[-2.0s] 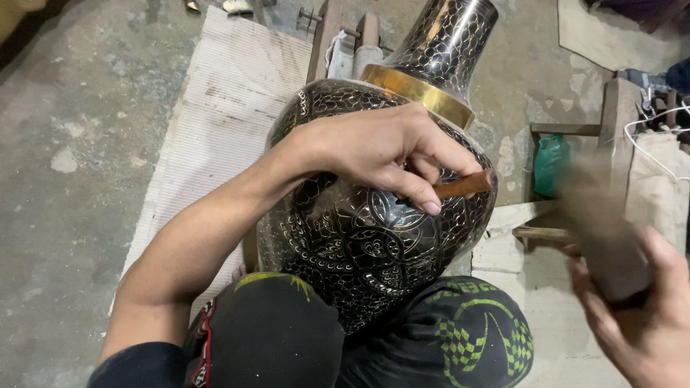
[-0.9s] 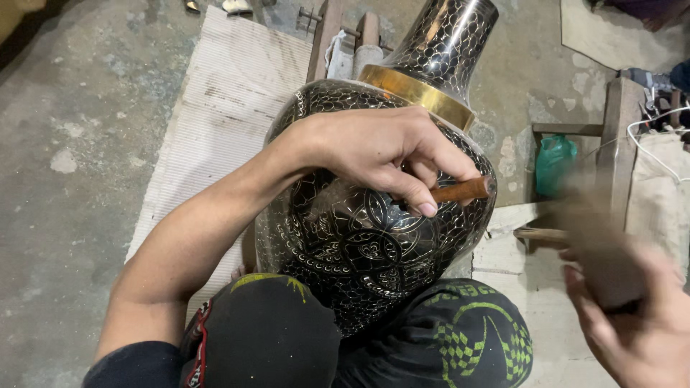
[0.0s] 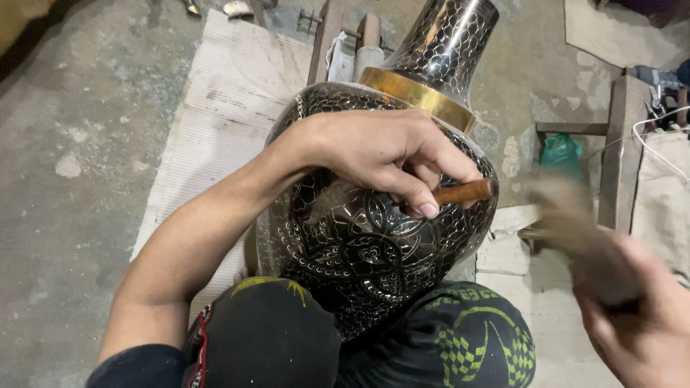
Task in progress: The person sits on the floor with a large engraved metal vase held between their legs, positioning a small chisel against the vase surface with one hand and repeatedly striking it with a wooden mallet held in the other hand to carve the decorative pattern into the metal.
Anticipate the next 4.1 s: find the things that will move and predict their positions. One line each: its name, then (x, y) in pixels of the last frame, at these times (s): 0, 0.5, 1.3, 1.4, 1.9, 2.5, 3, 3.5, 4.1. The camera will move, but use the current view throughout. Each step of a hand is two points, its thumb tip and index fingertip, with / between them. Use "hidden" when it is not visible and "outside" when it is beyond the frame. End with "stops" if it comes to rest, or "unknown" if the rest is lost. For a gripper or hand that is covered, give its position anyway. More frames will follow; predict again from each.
small chisel with orange-brown handle: (461, 194) (457, 184) (425, 135) (405, 148) (416, 169) (414, 166) (409, 175) (411, 168) (410, 169)
flat wooden mallet: (588, 246) (538, 238) (592, 225) (571, 223) (542, 207) (565, 163) (553, 179) (598, 154) (605, 142)
left hand: (429, 223)/(483, 197) (430, 218)/(485, 180) (433, 162)/(457, 110) (414, 182)/(423, 143) (420, 197)/(430, 144) (416, 195)/(426, 141) (411, 195)/(428, 146) stops
right hand: (574, 286)/(590, 261) (564, 296)/(571, 239) (560, 271)/(592, 231) (550, 278)/(580, 223) (584, 259)/(576, 197) (620, 221)/(604, 161) (625, 221)/(608, 160) (627, 220)/(610, 159) (632, 229)/(613, 161)

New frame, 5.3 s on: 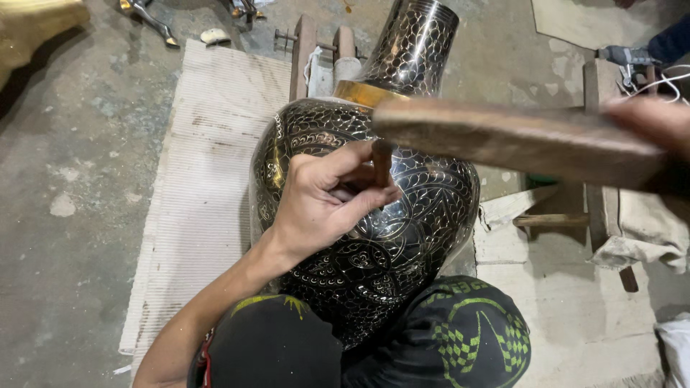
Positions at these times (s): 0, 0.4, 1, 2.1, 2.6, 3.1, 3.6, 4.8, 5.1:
small chisel with orange-brown handle: (382, 167) (381, 165) (322, 112) (382, 145) (372, 151) (362, 141) (357, 147) stops
flat wooden mallet: (528, 142) (615, 139) (553, 160) (511, 134) (494, 161) (451, 179) (510, 96) (520, 118) (459, 154)
left hand: (390, 192)/(396, 149) (390, 193)/(391, 166) (347, 140)/(339, 117) (379, 176)/(394, 134) (363, 182)/(385, 139) (358, 173)/(375, 133) (353, 175)/(370, 136) (357, 174)/(375, 136) (356, 175)/(372, 146)
right hand: (615, 177)/(592, 119) (611, 182)/(586, 123) (591, 211)/(584, 145) (558, 177)/(551, 116) (530, 200)/(519, 146) (501, 218)/(484, 166) (531, 172)/(556, 108) (515, 180)/(505, 129) (507, 182)/(500, 132)

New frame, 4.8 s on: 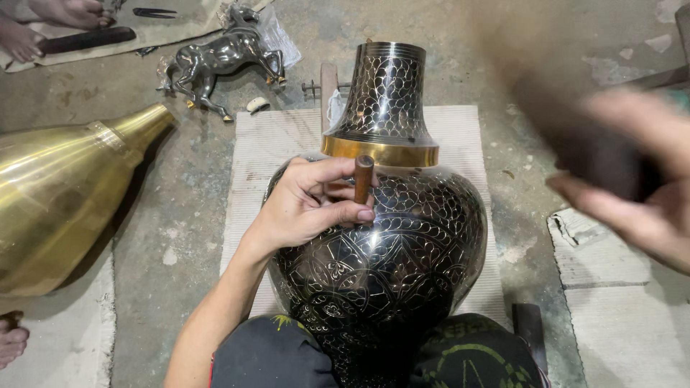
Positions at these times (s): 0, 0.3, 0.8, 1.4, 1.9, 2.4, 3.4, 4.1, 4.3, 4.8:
small chisel with orange-brown handle: (362, 183) (361, 186) (363, 185) (364, 191) (383, 184) (392, 192) (383, 187) (377, 188) stops
flat wooden mallet: (566, 113) (491, 169) (495, 164) (490, 180) (523, 169) (614, 150) (541, 164) (501, 182) (556, 180) (504, 178)
left hand: (365, 212)/(377, 172) (364, 213)/(376, 182) (365, 214)/(376, 184) (368, 221)/(378, 193) (377, 216)/(393, 170) (380, 228)/(402, 189) (378, 220)/(399, 179) (371, 212)/(393, 177) (369, 213)/(392, 174) (372, 214)/(392, 182)
right hand: (575, 188)/(547, 130) (561, 193)/(535, 137) (549, 191)/(523, 136) (565, 214)/(529, 152) (572, 219)/(561, 152) (577, 235)/(569, 172) (584, 228)/(575, 171) (563, 215)/(547, 155) (562, 215)/(542, 168) (572, 226)/(536, 162)

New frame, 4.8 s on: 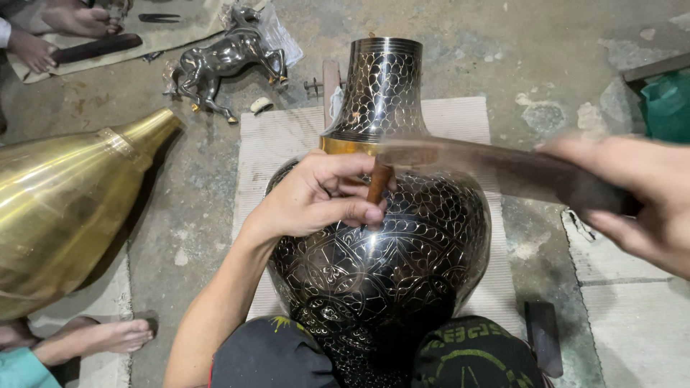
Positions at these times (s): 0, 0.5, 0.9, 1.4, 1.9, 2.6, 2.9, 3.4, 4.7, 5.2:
small chisel with orange-brown handle: (378, 184) (377, 185) (377, 183) (376, 184) (389, 184) (397, 198) (395, 187) (392, 191) (391, 183) (387, 185)
flat wooden mallet: (512, 172) (496, 171) (590, 117) (566, 165) (530, 155) (638, 130) (573, 151) (515, 189) (625, 136) (619, 139)
left hand: (374, 214)/(394, 181) (373, 213)/(389, 190) (368, 212)/(388, 176) (366, 215)/(386, 185) (381, 219)/(404, 175) (386, 232)/(402, 216) (388, 224)/(409, 192) (383, 222)/(402, 196) (379, 214)/(403, 182) (375, 213)/(396, 187)
right hand: (585, 221)/(546, 155) (556, 202)/(538, 150) (577, 182)/(588, 110) (566, 208)/(549, 157) (569, 217)/(567, 158) (581, 228)/(588, 170) (592, 222)/(588, 173) (566, 230)/(562, 168) (570, 185)/(557, 177) (568, 205)/(576, 174)

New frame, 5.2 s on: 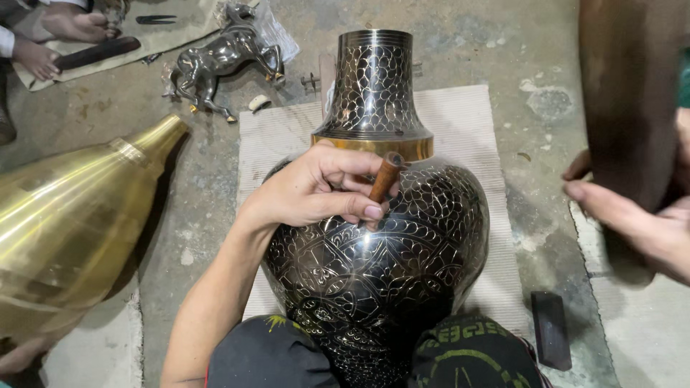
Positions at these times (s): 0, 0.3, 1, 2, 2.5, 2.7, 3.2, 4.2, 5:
small chisel with orange-brown handle: (384, 180) (383, 181) (396, 185) (399, 179) (396, 184) (396, 180) stops
flat wooden mallet: (627, 124) (565, 183) (552, 151) (578, 160) (631, 148) (604, 143) (582, 176) (536, 176) (598, 149)
left hand: (372, 210)/(393, 182) (372, 212)/(392, 189) (389, 222)/(411, 196) (387, 211)/(414, 168) (384, 215)/(409, 186) (384, 212)/(410, 184) stops
right hand: (575, 195)/(582, 163) (557, 213)/(545, 163) (564, 222)/(570, 162) (581, 225)/(590, 163) (569, 216)/(595, 189) (576, 212)/(602, 179) (576, 218)/(596, 165) (559, 220)/(551, 174) (578, 198)/(606, 146)

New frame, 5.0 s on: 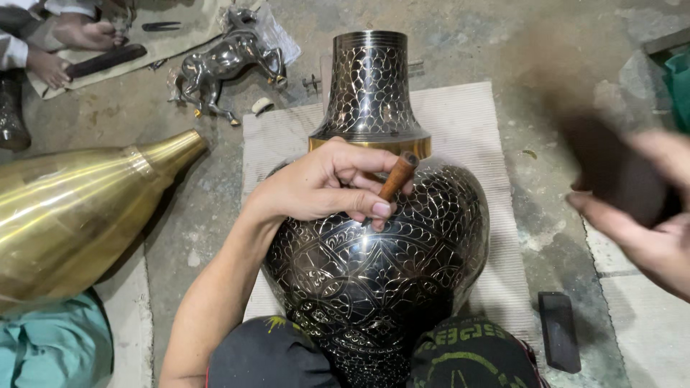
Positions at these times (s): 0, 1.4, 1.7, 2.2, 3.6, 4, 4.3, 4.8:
small chisel with orange-brown handle: (396, 179) (408, 196) (406, 186) (405, 188) (410, 181) (410, 181) (407, 188) (396, 173)
flat wooden mallet: (604, 145) (598, 202) (581, 186) (522, 198) (574, 164) (556, 185) (554, 205) (554, 258)
left hand: (383, 210)/(410, 182) (394, 228)/(420, 212) (391, 220)/(418, 187) (390, 221)/(419, 188) (397, 214)/(420, 193) (396, 214)/(418, 196) (393, 220)/(409, 208) (395, 208)/(389, 200)
right hand: (584, 197)/(612, 142) (581, 243)/(595, 187) (583, 251)/(585, 205) (566, 244)/(564, 189) (564, 219)/(584, 160) (559, 225)/(572, 168) (575, 238)/(566, 185) (513, 258)/(532, 255)

